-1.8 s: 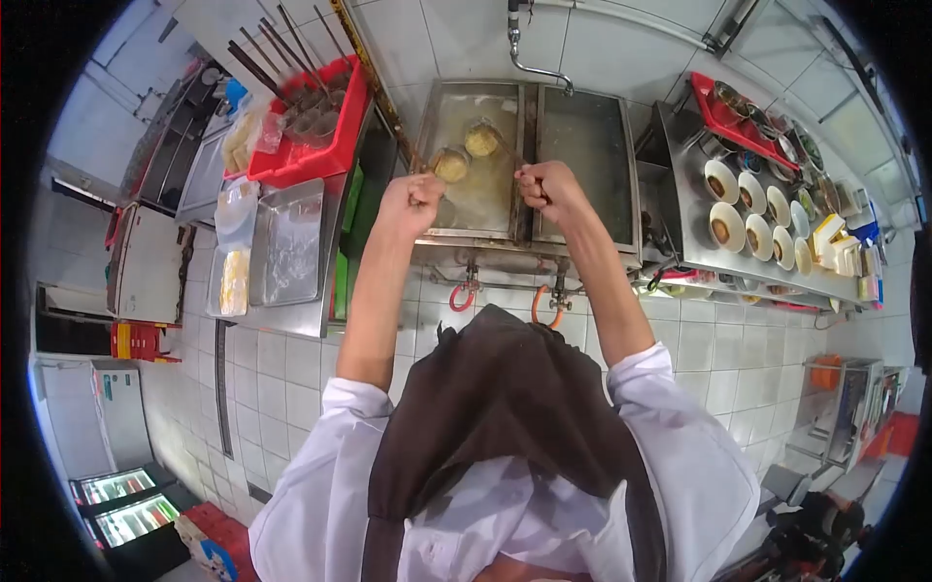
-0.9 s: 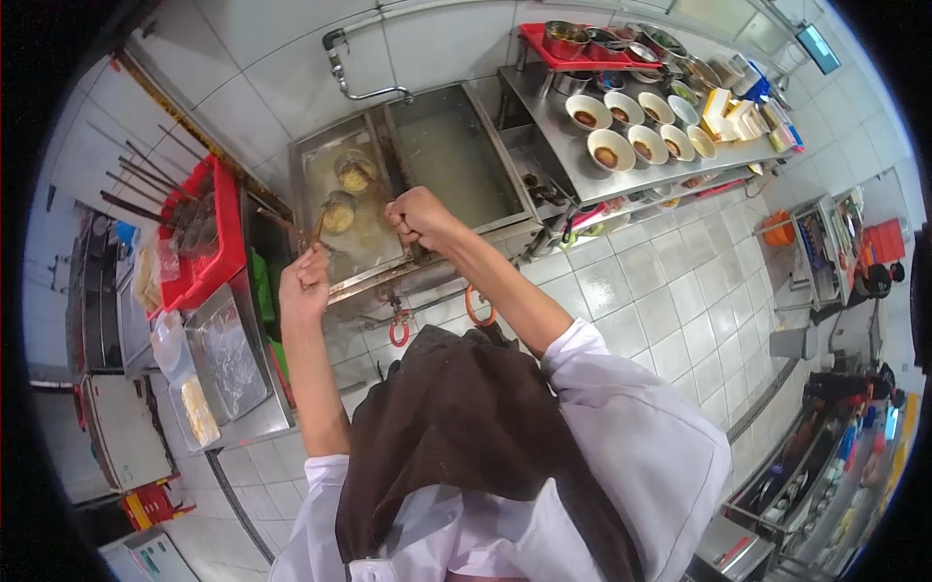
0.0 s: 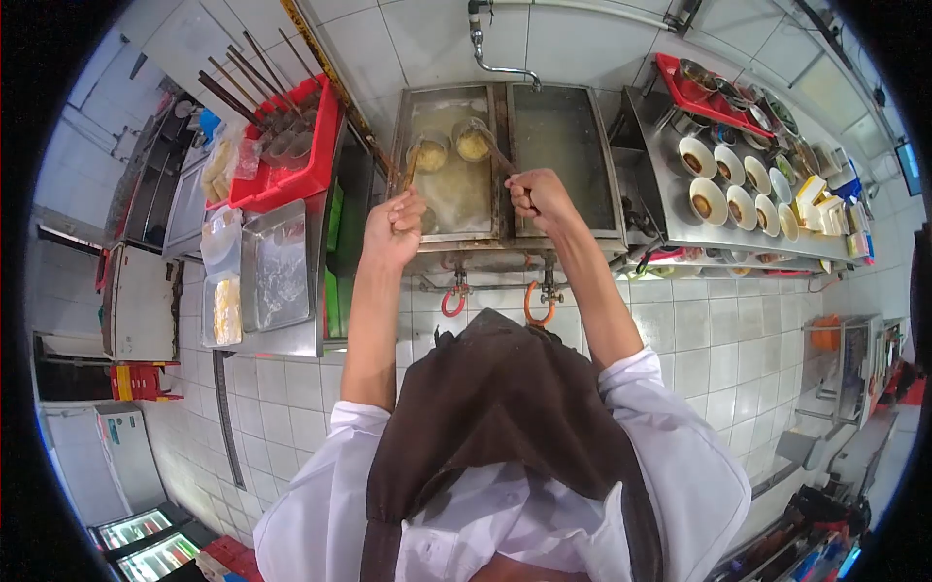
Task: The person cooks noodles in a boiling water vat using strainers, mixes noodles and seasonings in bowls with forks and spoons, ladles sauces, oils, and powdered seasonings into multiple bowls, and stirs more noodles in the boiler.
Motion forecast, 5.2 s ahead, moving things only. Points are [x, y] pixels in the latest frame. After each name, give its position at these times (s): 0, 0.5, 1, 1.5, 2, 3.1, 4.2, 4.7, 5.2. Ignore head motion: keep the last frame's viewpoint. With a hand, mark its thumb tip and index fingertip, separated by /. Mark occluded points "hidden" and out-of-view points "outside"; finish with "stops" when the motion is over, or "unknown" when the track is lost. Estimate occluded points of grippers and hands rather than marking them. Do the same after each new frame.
noodle strainer with dark wooden handle: [473, 141] [459, 93] [462, 104] [465, 127] [468, 147] [684, 141] [712, 148] [726, 142] [676, 62]
noodle strainer with light wooden handle: [428, 153] [411, 108] [410, 102] [419, 127] [423, 158] [459, 138] [479, 149] [482, 146] [439, 157]
left hand: [406, 189]/[407, 187] [388, 173]/[393, 169] [395, 172]/[396, 169] [402, 186]/[400, 185] [399, 195]/[396, 195] [411, 196]/[413, 194] [419, 217]/[424, 212] [423, 215]/[430, 210] [421, 225]/[423, 221]
right hand: [515, 175]/[516, 180] [519, 161]/[513, 164] [514, 160]/[511, 163] [508, 175]/[509, 180] [511, 186]/[508, 190] [677, 223]/[670, 229] [658, 186]/[659, 190] [662, 184]/[664, 187] [675, 206]/[673, 200]

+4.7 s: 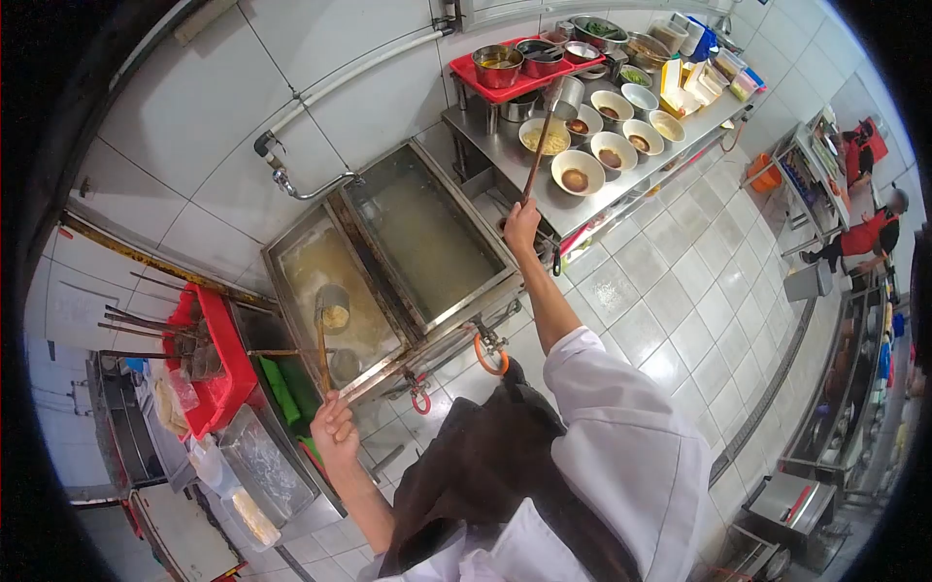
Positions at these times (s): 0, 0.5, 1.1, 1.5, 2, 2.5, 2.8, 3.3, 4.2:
noodle strainer with dark wooden handle: [562, 100] [462, 71] [211, 375] [207, 392] stops
noodle strainer with light wooden handle: [332, 310] [301, 350] [296, 376] [301, 376] [268, 374] [275, 332] [301, 309] [570, 109] [594, 93]
left hand: [328, 402]/[330, 395] [333, 407]/[332, 404] [344, 409]/[340, 409] [342, 401]/[338, 400] [316, 415]/[337, 434] [346, 426]/[355, 440] [367, 414]/[370, 425] [422, 347]/[425, 360] [452, 298]/[455, 307]
right hand: [518, 202]/[522, 203] [532, 240]/[528, 232] [196, 386]/[201, 366] [269, 369]/[292, 355] [315, 345]/[313, 355] [308, 320]/[303, 332] [355, 286]/[361, 295] [566, 159]/[573, 174] [573, 158]/[575, 159]

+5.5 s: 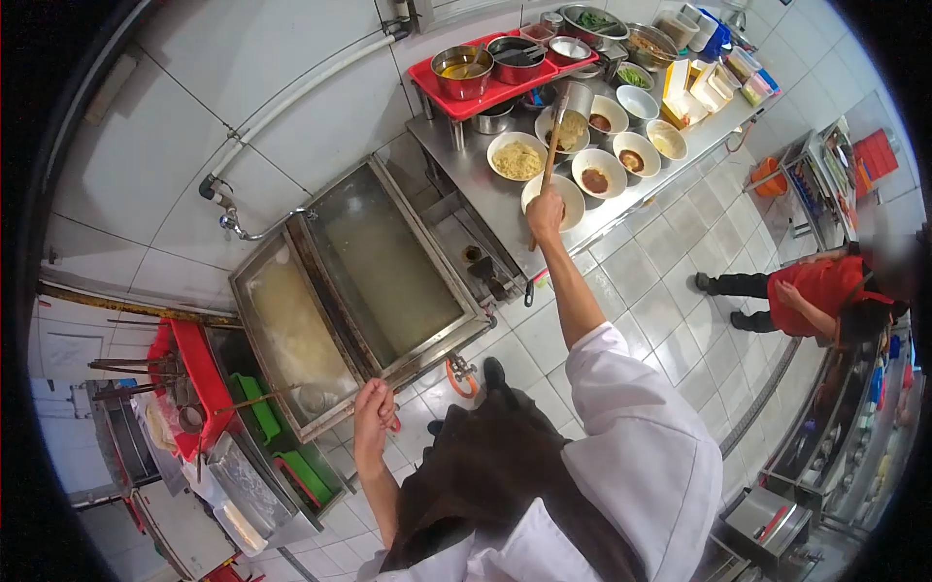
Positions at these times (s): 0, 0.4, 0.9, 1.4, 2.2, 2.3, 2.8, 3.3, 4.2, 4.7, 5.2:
noodle strainer with light wooden handle: [571, 109] [576, 96] [390, 43] [174, 415] [171, 374] [171, 374] [171, 374] [171, 374] [171, 374] hidden hidden
metal fork: hidden hidden hidden hidden hidden hidden hidden hidden [546, 117] [526, 157] [535, 154]
left hand: [381, 383]/[385, 389] [388, 388]/[391, 394] [363, 431]/[367, 428] [311, 520]/[316, 522] [286, 510]/[289, 509] [292, 499]/[296, 499] [340, 443]/[344, 442] [461, 362]/[464, 365] [403, 353]/[405, 360] [467, 223]/[468, 228] [479, 171]/[480, 168]
right hand: [542, 194]/[545, 193] [547, 182]/[550, 181] [467, 257]/[467, 243] [169, 454]/[173, 447] [207, 489]/[210, 485] [268, 464]/[274, 460] [443, 440]/[445, 436] [537, 262]/[537, 260] [558, 114]/[558, 113] [545, 157]/[547, 158] [552, 162]/[553, 163]

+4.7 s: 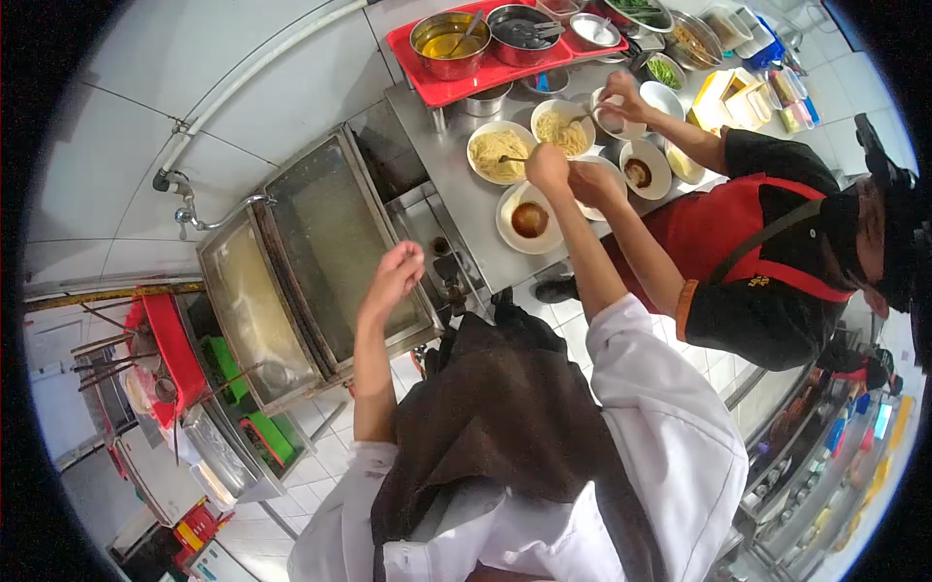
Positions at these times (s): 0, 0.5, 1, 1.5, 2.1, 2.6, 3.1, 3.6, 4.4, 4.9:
metal fork: [513, 159] [523, 158] [525, 157] [529, 149] [495, 131] [522, 151] [539, 140] [536, 132] [529, 117] [525, 144]
left hand: [420, 257]/[421, 261] [450, 178]/[452, 171] [454, 171]/[451, 154] [463, 166]/[459, 152] [482, 174]/[470, 169] [476, 177]/[464, 175] [471, 173]/[467, 167] stops
right hand: [535, 162]/[537, 162] [542, 171]/[543, 171] [542, 169]/[545, 169] [556, 152]/[553, 154] [508, 119]/[505, 120] [542, 160]/[542, 159] [564, 141]/[554, 136] [556, 132]/[552, 130] [558, 122]/[556, 121] [549, 143]/[544, 141]

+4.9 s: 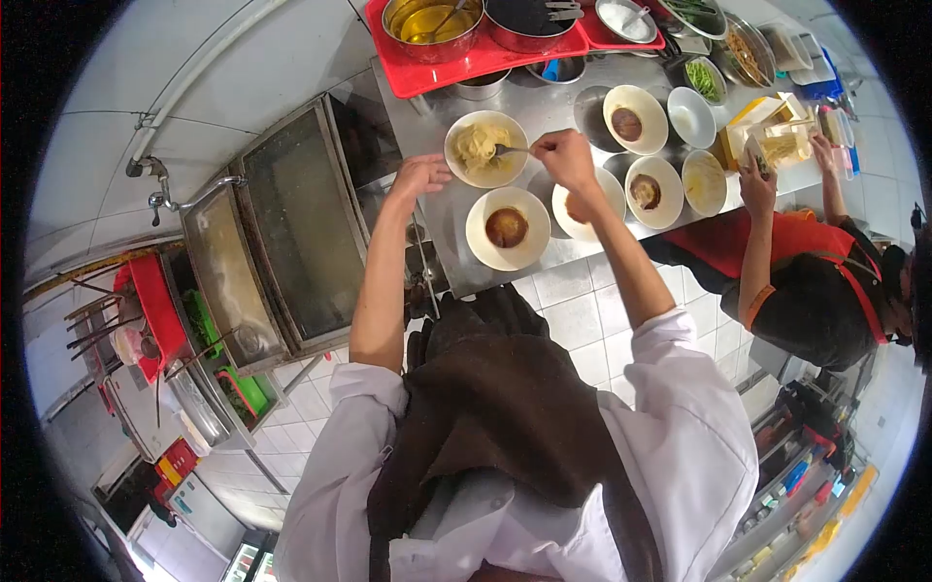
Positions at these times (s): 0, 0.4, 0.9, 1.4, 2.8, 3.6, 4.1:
metal fork: [511, 148] [499, 155] [506, 134] [519, 130] [517, 127] [521, 152] [519, 144]
left hand: [437, 173]/[444, 158] [434, 176]/[445, 158] [433, 180]/[445, 160] [434, 182]/[441, 161] [429, 181]/[435, 158] [423, 205]/[433, 179] [429, 195]/[434, 166]
right hand: [539, 152]/[535, 147] [507, 165]/[512, 167] [529, 144]/[530, 141] [549, 129]/[550, 132] [541, 137]/[545, 138] [533, 154]/[538, 155] [545, 149]/[540, 147]

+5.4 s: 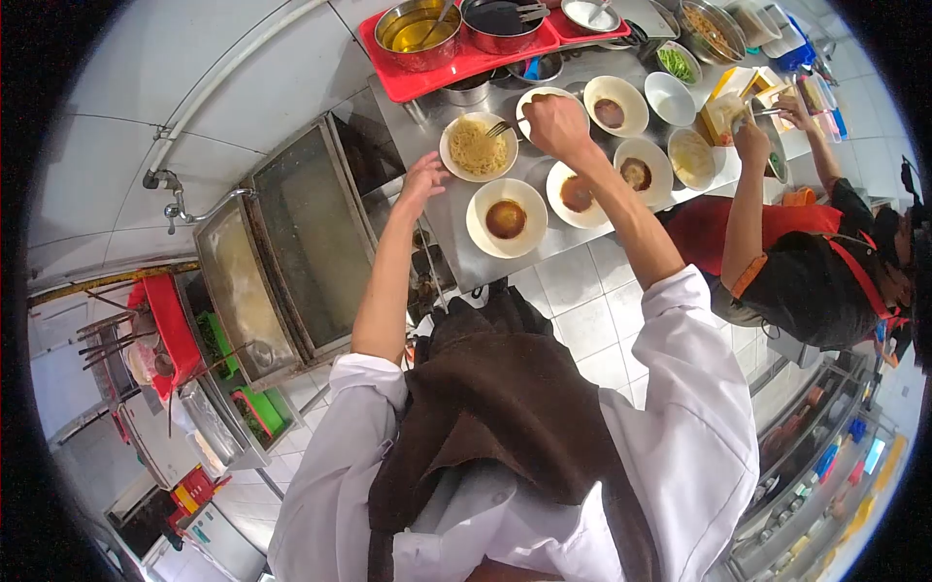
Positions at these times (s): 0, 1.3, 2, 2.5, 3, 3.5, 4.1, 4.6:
left hand: [440, 179]/[437, 155] [439, 159]/[437, 131] [448, 157]/[450, 140] [437, 161]/[437, 144] [443, 163]/[438, 149] [445, 164]/[438, 149] [456, 166]/[461, 162] [451, 162]/[454, 149]
right hand: [532, 123]/[534, 120] [524, 128]/[520, 123] [516, 130]/[519, 133] [522, 133]/[522, 130] [504, 117]/[506, 115] [534, 149]/[527, 143] [522, 155]/[522, 155] [541, 154]/[538, 152]

